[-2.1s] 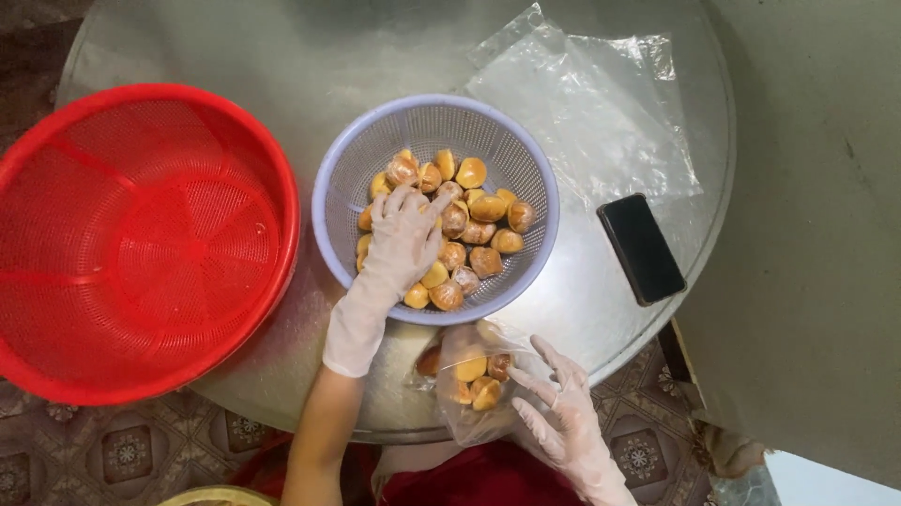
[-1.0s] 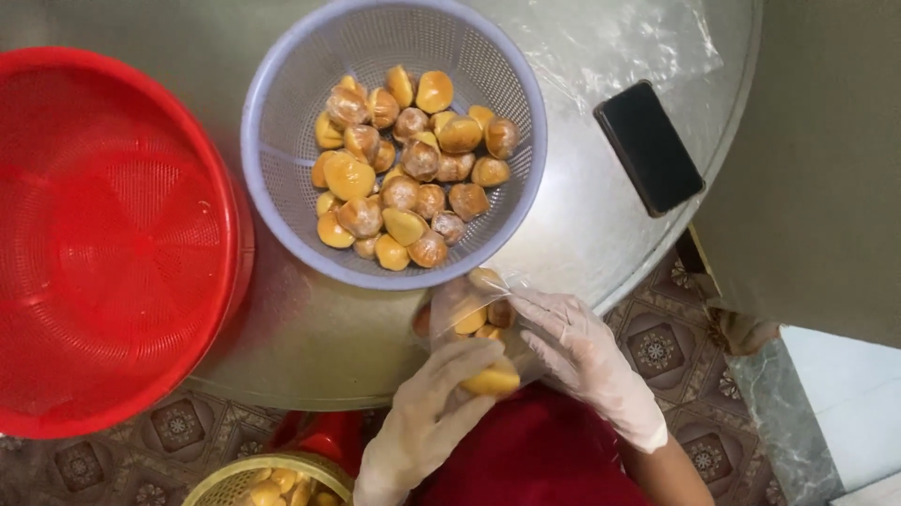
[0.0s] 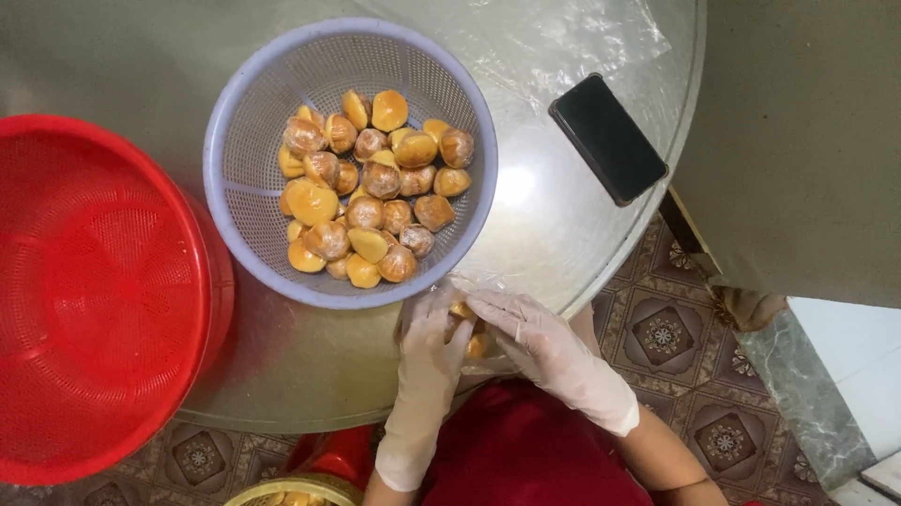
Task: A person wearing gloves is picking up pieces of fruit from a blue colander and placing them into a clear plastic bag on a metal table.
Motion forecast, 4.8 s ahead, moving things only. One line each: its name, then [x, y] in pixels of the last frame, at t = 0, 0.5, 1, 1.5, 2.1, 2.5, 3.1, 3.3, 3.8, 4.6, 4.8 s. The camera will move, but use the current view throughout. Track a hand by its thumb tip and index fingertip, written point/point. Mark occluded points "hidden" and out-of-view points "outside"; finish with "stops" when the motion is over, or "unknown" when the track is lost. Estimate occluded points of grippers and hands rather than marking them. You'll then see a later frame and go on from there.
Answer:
clear plastic bag of fruit: [465, 326] [466, 328] [459, 330] [449, 335] [445, 334] [452, 330] [452, 326] [452, 326] [453, 327] [439, 321] [447, 331]
yellow-brown fruit piece: [369, 243] [369, 243] [369, 243] [369, 243] [393, 294] [413, 335] hidden hidden hidden hidden hidden
left hand: [471, 317]/[460, 289] [462, 308]/[435, 293] [448, 329]/[442, 286] [341, 272]/[353, 246] [368, 261]/[371, 239] [425, 347]/[432, 329] [459, 317]/[444, 287] [451, 324]/[444, 289] [458, 338]/[447, 308] [471, 345]/[460, 309] [425, 353]/[424, 332]
right hand: [493, 330]/[470, 303] [501, 329]/[465, 319] [482, 327]/[458, 301] [478, 327]/[460, 294] [477, 329]/[459, 291] [488, 321]/[459, 291] [469, 313]/[440, 291] [478, 316]/[449, 293] [464, 314]/[435, 290] [462, 338]/[448, 286] [474, 334]/[462, 289]

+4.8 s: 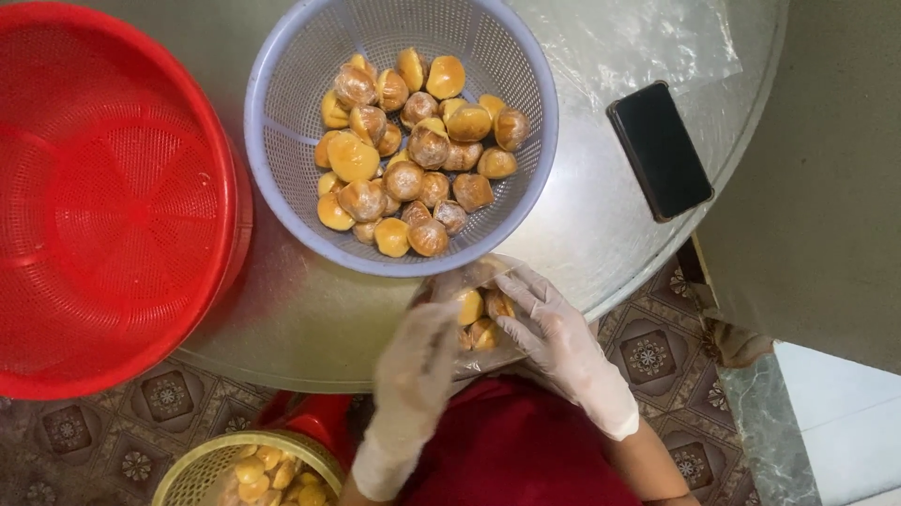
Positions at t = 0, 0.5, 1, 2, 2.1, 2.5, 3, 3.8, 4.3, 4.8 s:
clear plastic bag of fruit: [474, 315] [467, 314] [468, 312] [460, 314] [458, 315] [457, 317] [460, 303] [463, 314] [453, 309] [446, 309]
frosty brown fruit piece: [362, 200] [362, 200] [362, 200] [362, 200] [362, 200] [367, 199] [501, 356] [466, 309] [444, 281] [444, 281]
left hand: [459, 333]/[461, 312] [365, 213]/[359, 193] [387, 211]/[355, 173] [440, 346]/[433, 313] [423, 330]/[415, 291] [382, 220]/[347, 177] [502, 368]/[508, 345] [447, 296]/[452, 285] [414, 278]/[417, 265] [365, 194]/[367, 143]
right hand: [501, 323]/[498, 275] [499, 323]/[493, 277] [498, 319]/[493, 274] [498, 323]/[490, 278] [496, 324]/[488, 275] [491, 325]/[480, 275] [493, 325]/[482, 274] [490, 321]/[460, 282] [480, 314]/[445, 279] [483, 317]/[443, 278]

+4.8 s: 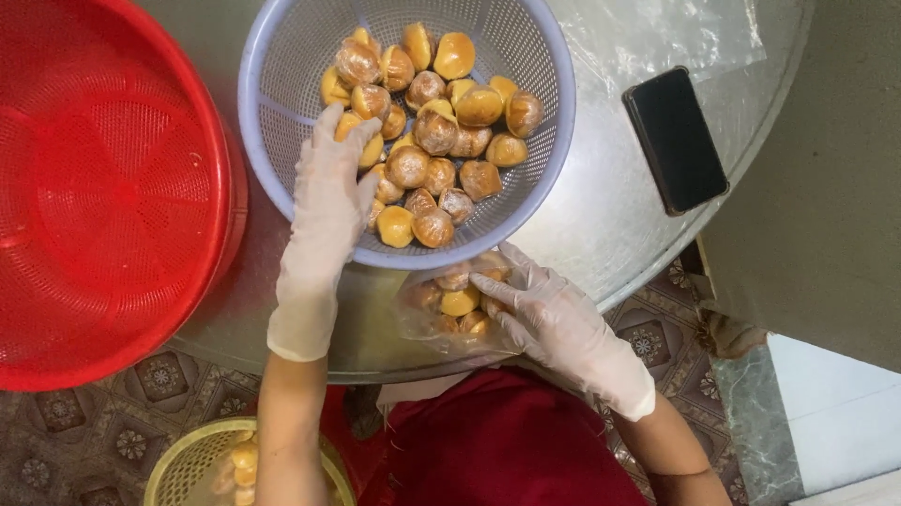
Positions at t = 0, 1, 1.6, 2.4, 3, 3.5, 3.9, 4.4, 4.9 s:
large yellow fruit piece: [362, 141] [479, 319] [484, 334] stops
round brown and yellow fruit piece: [408, 166] [408, 166] [408, 166] [408, 166] [411, 163] [465, 308] [472, 310] [472, 304] [472, 298]
left hand: [370, 180]/[373, 125] [453, 345]/[483, 296] [483, 353]/[491, 332] [383, 310]/[381, 289] [417, 187]/[394, 136] [479, 341]/[489, 317] [470, 354]/[490, 306] [462, 323]/[472, 313] [472, 315]/[478, 314]
right hand: [492, 313]/[452, 272] [499, 310]/[469, 274] [496, 314]/[467, 278] [486, 333]/[471, 276] [480, 334]/[468, 276] [487, 332]/[468, 276] [474, 333]/[458, 267] [473, 334]/[458, 275] [490, 332]/[482, 287]

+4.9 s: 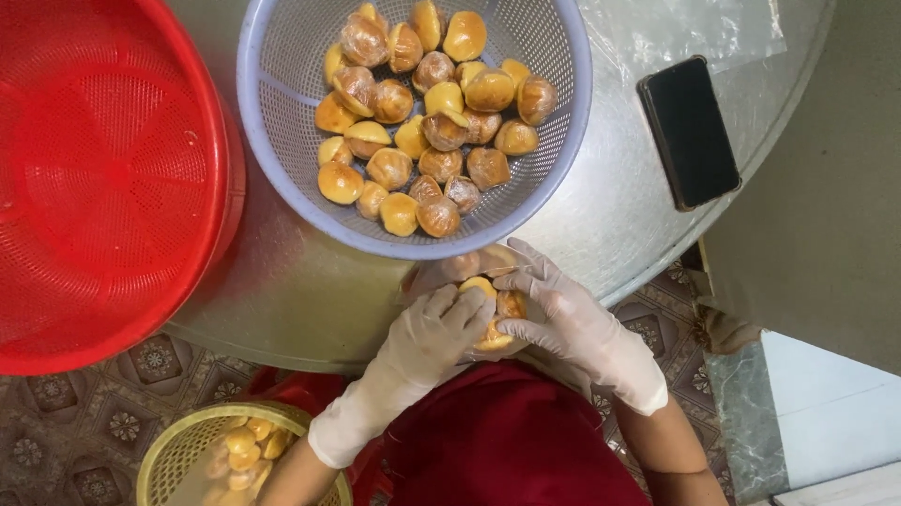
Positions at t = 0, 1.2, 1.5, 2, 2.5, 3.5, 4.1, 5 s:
clear plastic bag of fruit: [474, 297] [471, 299] [472, 299] [476, 307] [481, 310] [469, 324] [473, 325] [473, 308]
left hand: [478, 310]/[483, 310] [495, 351]/[496, 316] [494, 351]/[486, 313] [431, 337]/[446, 319] [436, 329]/[447, 295] [438, 349]/[432, 286] [438, 359]/[441, 298] [464, 333]/[480, 313]
right hand: [496, 328]/[489, 282] [508, 326]/[503, 312] [502, 352]/[501, 325] [556, 292]/[546, 264] [537, 110]/[525, 120] [438, 332]/[421, 317] [452, 315]/[415, 306] [479, 347]/[482, 342]

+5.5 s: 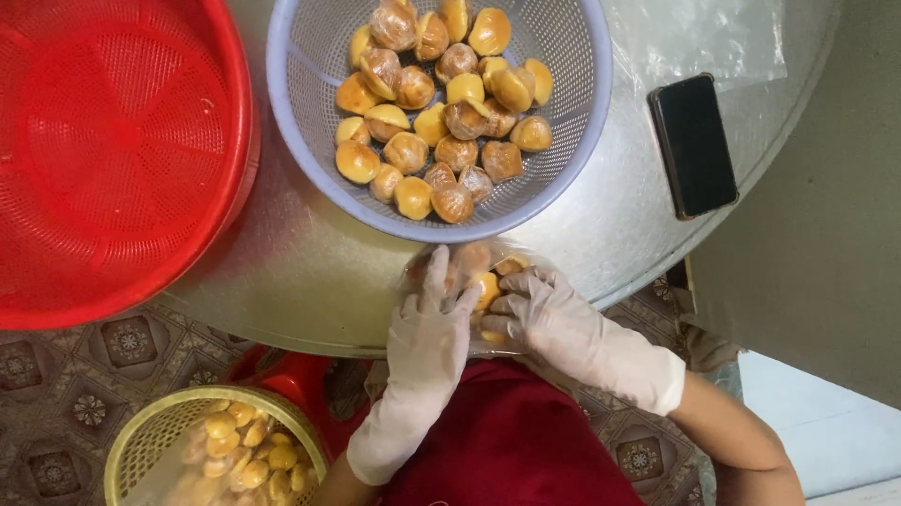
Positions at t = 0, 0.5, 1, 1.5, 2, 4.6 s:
golden orange fruit piece: [512, 89] [512, 89] [504, 107] [501, 331] [481, 321] [454, 318]
left hand: [462, 321]/[476, 294] [471, 307]/[479, 314] [440, 340]/[479, 328] [455, 343]/[469, 340] [451, 354]/[458, 350] [468, 359]/[455, 329]
right hand: [495, 333]/[488, 328] [585, 142]/[572, 122] [500, 124]/[486, 79] [505, 357]/[482, 310] [483, 337]/[463, 307] [441, 305]/[425, 286]

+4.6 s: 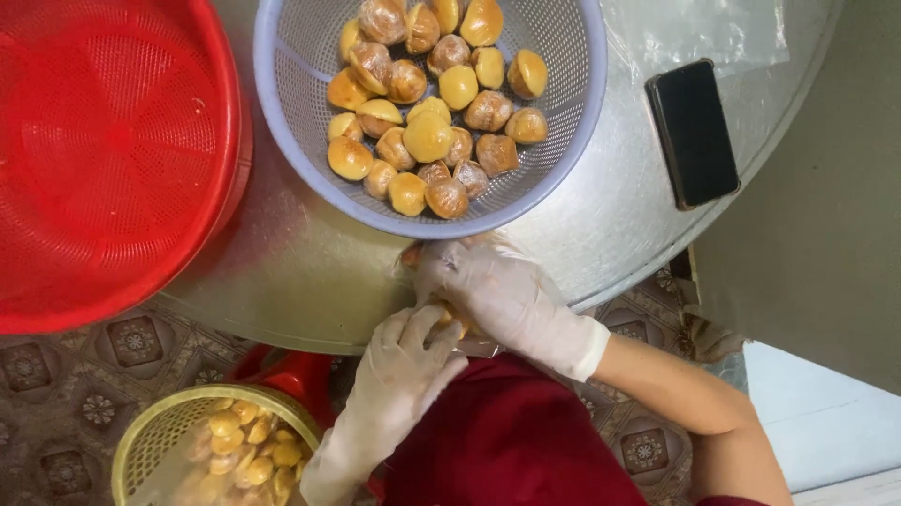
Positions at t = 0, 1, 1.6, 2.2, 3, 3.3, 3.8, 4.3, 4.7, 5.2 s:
clear plastic bag of fruit: [467, 291] [404, 307] [397, 309] [405, 307] [402, 312] [413, 318] [436, 309] [435, 313] [439, 299] [448, 306]
left hand: [464, 356]/[451, 326] [395, 355]/[397, 330] [444, 327]/[446, 303] [438, 331]/[442, 313] [392, 321]/[375, 299] [354, 344]/[359, 282] [372, 331]/[382, 264] [370, 330]/[381, 264] [374, 330]/[386, 260] [389, 321]/[395, 273]
right hand: [436, 302]/[419, 283] [468, 311]/[441, 271] [446, 336]/[412, 290] [453, 336]/[430, 289] [461, 323]/[441, 281] [480, 324]/[458, 282] [517, 314]/[494, 279] [520, 314]/[497, 285] [519, 310]/[496, 282] [505, 179]/[486, 137]

